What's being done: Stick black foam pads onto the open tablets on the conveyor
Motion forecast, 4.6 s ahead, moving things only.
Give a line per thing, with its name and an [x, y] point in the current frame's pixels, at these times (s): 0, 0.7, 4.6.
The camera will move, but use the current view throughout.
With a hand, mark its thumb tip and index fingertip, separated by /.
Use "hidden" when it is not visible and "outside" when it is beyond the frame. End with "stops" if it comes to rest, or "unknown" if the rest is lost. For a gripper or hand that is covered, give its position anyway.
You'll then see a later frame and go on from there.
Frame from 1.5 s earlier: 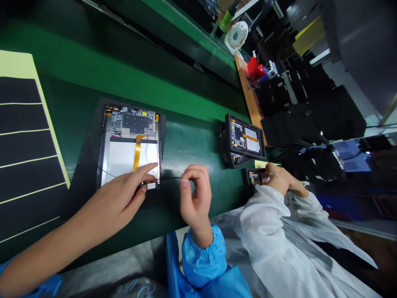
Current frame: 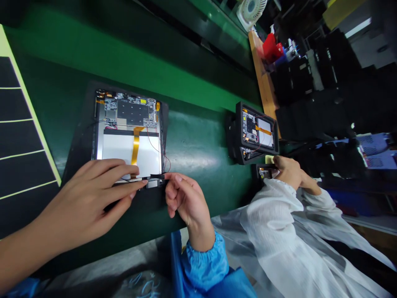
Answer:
right hand: [174, 175]/[162, 178] [174, 176]/[157, 182] [175, 185]/[163, 175]

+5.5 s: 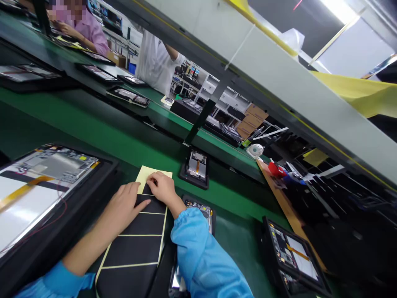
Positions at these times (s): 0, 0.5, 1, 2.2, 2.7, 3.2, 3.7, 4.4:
rectangular black foam pad: [148, 189] [148, 188] [147, 188] [167, 251] [176, 270] [182, 284] [189, 246] [186, 240]
narrow black foam strip: hidden hidden hidden hidden hidden hidden [230, 253] [222, 260]
right hand: [148, 181]/[146, 182] [148, 181]/[145, 182] [148, 181]/[146, 182] [163, 230]/[163, 241] [170, 245]/[175, 253] [243, 247]/[238, 230] [234, 266]/[229, 253] [232, 262]/[225, 261]

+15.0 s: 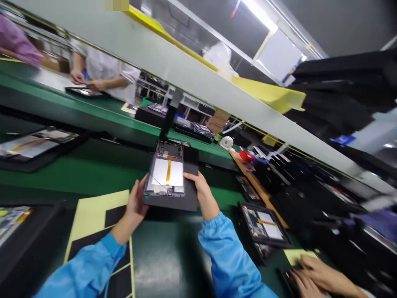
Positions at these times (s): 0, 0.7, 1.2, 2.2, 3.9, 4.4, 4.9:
open tablet on a black mat: [168, 172] [182, 214] stops
rectangular black foam pad: hidden hidden hidden [155, 247] hidden [163, 254] [173, 252]
narrow black foam strip: hidden hidden hidden hidden [203, 237] [192, 236] [194, 236]
left hand: [145, 175]/[155, 174] [175, 223]/[171, 210] [194, 223]/[188, 205] [182, 236]/[184, 238] unknown
right hand: [186, 166]/[185, 166] [201, 214]/[206, 205] [189, 228]/[187, 231] [191, 240]/[193, 234] [204, 231]/[204, 234] [204, 242]/[198, 240] [206, 243]/[197, 240]

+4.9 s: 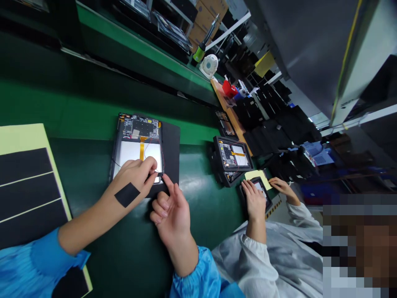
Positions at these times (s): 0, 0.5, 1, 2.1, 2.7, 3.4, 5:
rectangular black foam pad: [127, 195] [128, 199] [112, 196] [124, 172] [138, 159] [114, 177] [132, 212]
left hand: [153, 171]/[152, 173] [154, 172]/[157, 176] [149, 177]/[154, 180] [162, 169]/[160, 172] [166, 162]/[161, 164] [150, 165]/[156, 174] [152, 199]/[160, 191]
right hand: [173, 180]/[163, 177] [176, 180]/[163, 178] [168, 184]/[160, 176] [148, 198]/[156, 177] [151, 192]/[158, 172] [155, 190]/[157, 176] [146, 206]/[156, 206]

